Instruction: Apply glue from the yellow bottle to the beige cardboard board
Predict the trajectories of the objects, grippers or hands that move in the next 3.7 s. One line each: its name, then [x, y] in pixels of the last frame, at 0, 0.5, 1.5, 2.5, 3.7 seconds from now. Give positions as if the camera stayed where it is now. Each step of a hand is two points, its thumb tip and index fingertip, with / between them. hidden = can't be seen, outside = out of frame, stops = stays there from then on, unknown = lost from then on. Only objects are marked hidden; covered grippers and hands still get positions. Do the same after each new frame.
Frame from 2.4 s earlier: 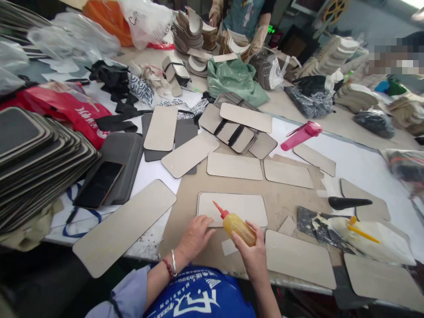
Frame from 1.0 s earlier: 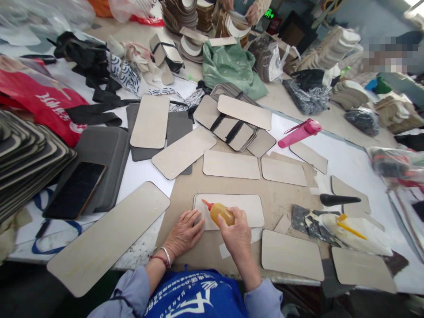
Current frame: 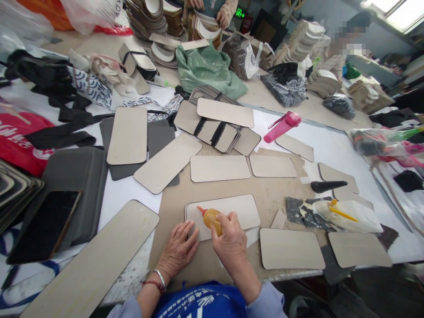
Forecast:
yellow glue bottle with red nozzle: [212, 219] [230, 219] [254, 215] [234, 223] [220, 223]
right hand: [217, 227]/[215, 219] [233, 225]/[232, 219] [257, 219]/[258, 215] [236, 223]/[239, 222] [221, 225]/[225, 222]

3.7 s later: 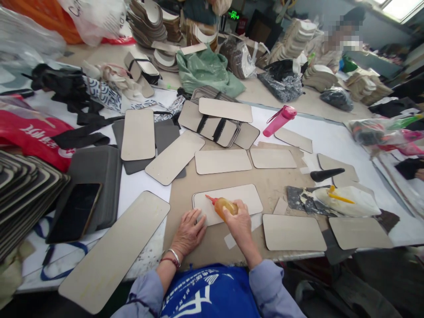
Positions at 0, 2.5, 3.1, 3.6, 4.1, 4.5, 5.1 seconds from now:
yellow glue bottle with red nozzle: [225, 208] [240, 221] [220, 224] [266, 213] [249, 219] [268, 214] [233, 233]
right hand: [226, 209]/[229, 206] [239, 228]/[241, 223] [223, 227]/[225, 222] [267, 215]/[272, 213] [253, 220]/[255, 217] [270, 218]/[274, 215] [236, 236]/[237, 230]

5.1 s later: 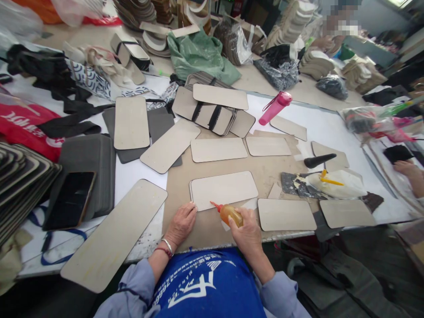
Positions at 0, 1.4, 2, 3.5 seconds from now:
yellow glue bottle with red nozzle: [229, 215] [224, 220] [248, 212] [253, 200]
right hand: [233, 218]/[234, 212] [227, 222]/[228, 217] [250, 215]/[253, 212] [255, 202]/[258, 199]

